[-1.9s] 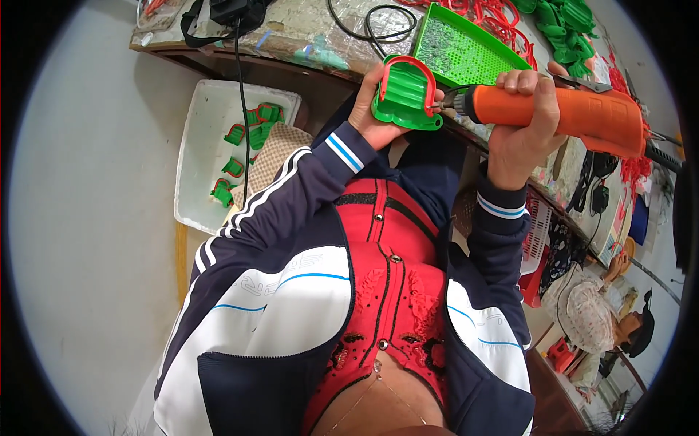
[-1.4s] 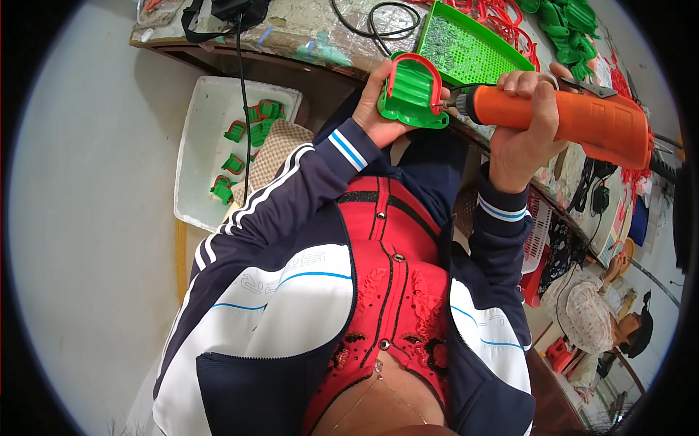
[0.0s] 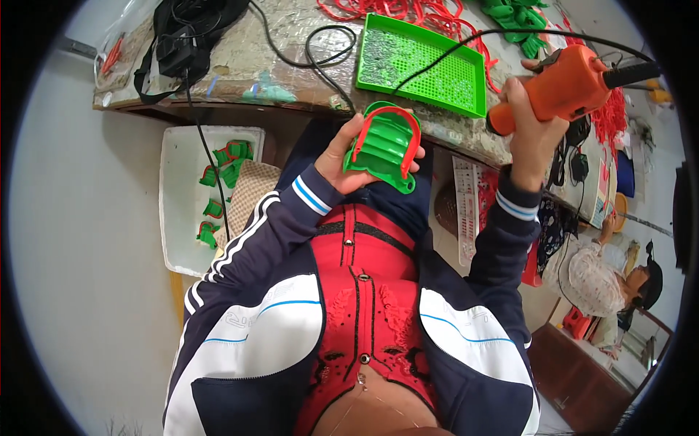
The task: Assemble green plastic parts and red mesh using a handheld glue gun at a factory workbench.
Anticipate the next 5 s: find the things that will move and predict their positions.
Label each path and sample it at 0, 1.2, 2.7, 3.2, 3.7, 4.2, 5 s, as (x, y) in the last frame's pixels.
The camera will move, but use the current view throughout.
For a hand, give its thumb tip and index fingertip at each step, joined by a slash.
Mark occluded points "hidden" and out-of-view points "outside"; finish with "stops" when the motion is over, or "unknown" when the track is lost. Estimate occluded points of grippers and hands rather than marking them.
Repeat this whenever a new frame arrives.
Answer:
orange electric screwdriver: (552, 90) (523, 76) (503, 134) (496, 138) (518, 135) (487, 87) (402, 31)
green plastic jaw with red rim: (384, 147) (412, 156) (404, 160) (403, 166) (385, 163) (307, 170) hidden
left hand: (359, 110)/(415, 125) (398, 121)/(433, 144) (391, 117)/(426, 135) (392, 124)/(423, 138) (398, 170)/(401, 127) (293, 154)/(322, 133) (256, 147)/(258, 143)
right hand: (510, 81)/(527, 65) (494, 58)/(510, 54) (464, 113)/(477, 84) (454, 124)/(466, 101) (484, 114)/(503, 95) (452, 71)/(476, 59) (387, 63)/(426, 26)

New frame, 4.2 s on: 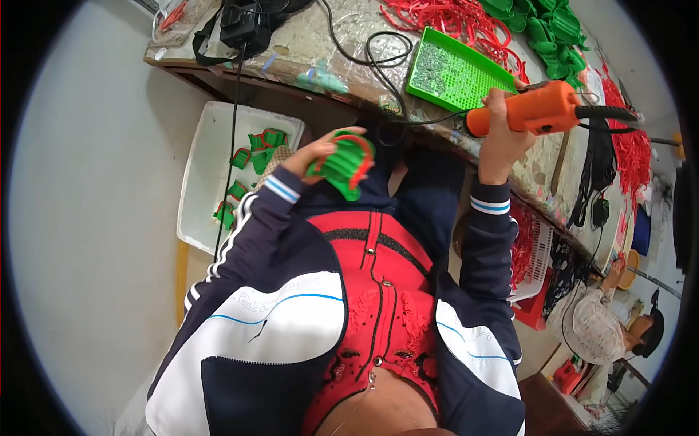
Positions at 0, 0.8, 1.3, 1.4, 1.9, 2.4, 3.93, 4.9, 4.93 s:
orange electric screwdriver: (526, 111) (454, 49) stops
green plastic jaw piece: hidden hidden hidden hidden hidden (530, 49) (490, 153) (506, 145) (507, 145)
red U-shaped teeth strip: hidden (544, 116) (544, 116) (544, 116) (544, 116) (544, 116) (574, 122) (523, 146) (526, 150)
left hand: (335, 144)/(364, 132) (296, 135)/(298, 133) (433, 142)/(437, 129) (433, 145)/(439, 131) (432, 143)/(440, 135) (435, 139)/(446, 139) (486, 129)/(504, 150) (506, 136)/(510, 130) (507, 137)/(511, 128)
right hand: (496, 92)/(519, 84) (437, 75)/(477, 47) (444, 85)/(479, 51) (463, 96)/(485, 64) (500, 16)/(506, 11) (544, 73)/(543, 70) (579, 146)/(578, 142) (534, 157)/(531, 154) (535, 156)/(532, 153)

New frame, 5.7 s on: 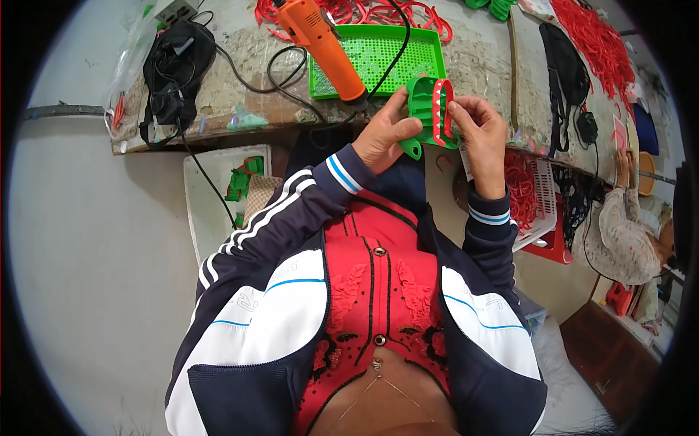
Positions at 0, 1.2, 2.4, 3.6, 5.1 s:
orange electric screwdriver: (323, 48) (323, 48) (325, 40) (463, 37) (451, 41)
green plastic jaw piece: (424, 114) (424, 129) (382, 160) (385, 158) (378, 145)
red U-shaped teeth strip: (440, 106) (429, 107) (394, 162) (396, 131) (385, 115)
left hand: (417, 118)/(424, 85) (431, 133)/(429, 88) (373, 151)/(400, 142) (374, 148)/(407, 128) (367, 128)/(396, 117)
right hand: (452, 104)/(451, 101) (448, 115)/(448, 113) (335, 86)/(356, 49) (436, 31)/(447, 23) (426, 29)/(440, 21)

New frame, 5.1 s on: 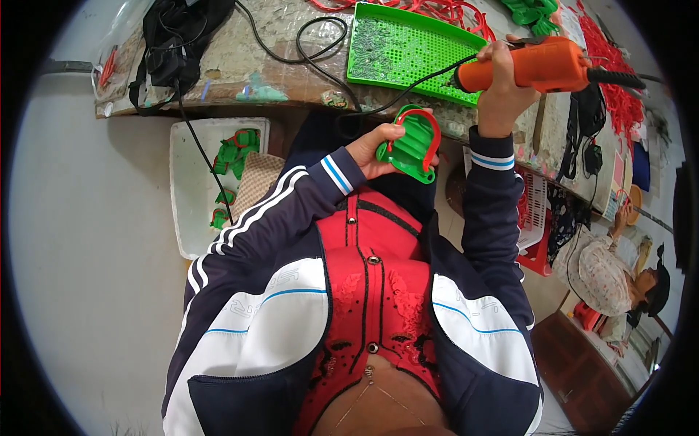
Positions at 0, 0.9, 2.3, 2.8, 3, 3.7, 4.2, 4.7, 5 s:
orange electric screwdriver: (526, 68) (541, 114) (529, 58) (495, 50) (492, 51) (529, 74) (516, 96) (504, 95) (500, 95)
green plastic jaw piece: (411, 145) (407, 146) (381, 142) (357, 104) (356, 102) (353, 95) stops
red U-shaped teeth strip: (427, 117) (422, 114) (401, 107) (361, 68) (358, 66) (351, 59) stops
left hand: (406, 126)/(431, 118) (399, 122)/(429, 131) (365, 118)/(414, 112) (330, 83)/(380, 87) unknown
right hand: (495, 43)/(510, 38) (521, 81)/(529, 65) (493, 23)/(514, 21) (464, 27)/(477, 24) (461, 30)/(474, 27) (495, 43)/(509, 32) (507, 59)/(509, 38) (489, 59)/(495, 37) (482, 58)/(493, 36)

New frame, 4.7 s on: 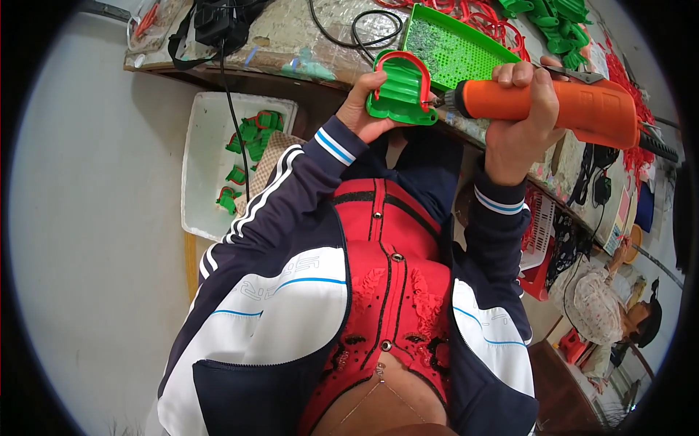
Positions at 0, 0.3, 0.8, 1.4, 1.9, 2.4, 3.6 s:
orange electric screwdriver: (549, 106) (549, 104) (547, 98) (577, 85) (539, 66) (538, 68) (528, 81)
left hand: (384, 70)/(419, 74) (382, 69)/(419, 75) (389, 72)/(421, 77) (393, 67)/(428, 79) (380, 56)/(422, 69) (367, 61)/(414, 69) (382, 71)/(417, 70)
right hand: (539, 75)/(544, 58) (535, 72)/(543, 56) (518, 68)/(530, 52) (543, 54)/(558, 42) (514, 42)/(529, 42) (514, 43)/(528, 42) (498, 48)/(506, 20)

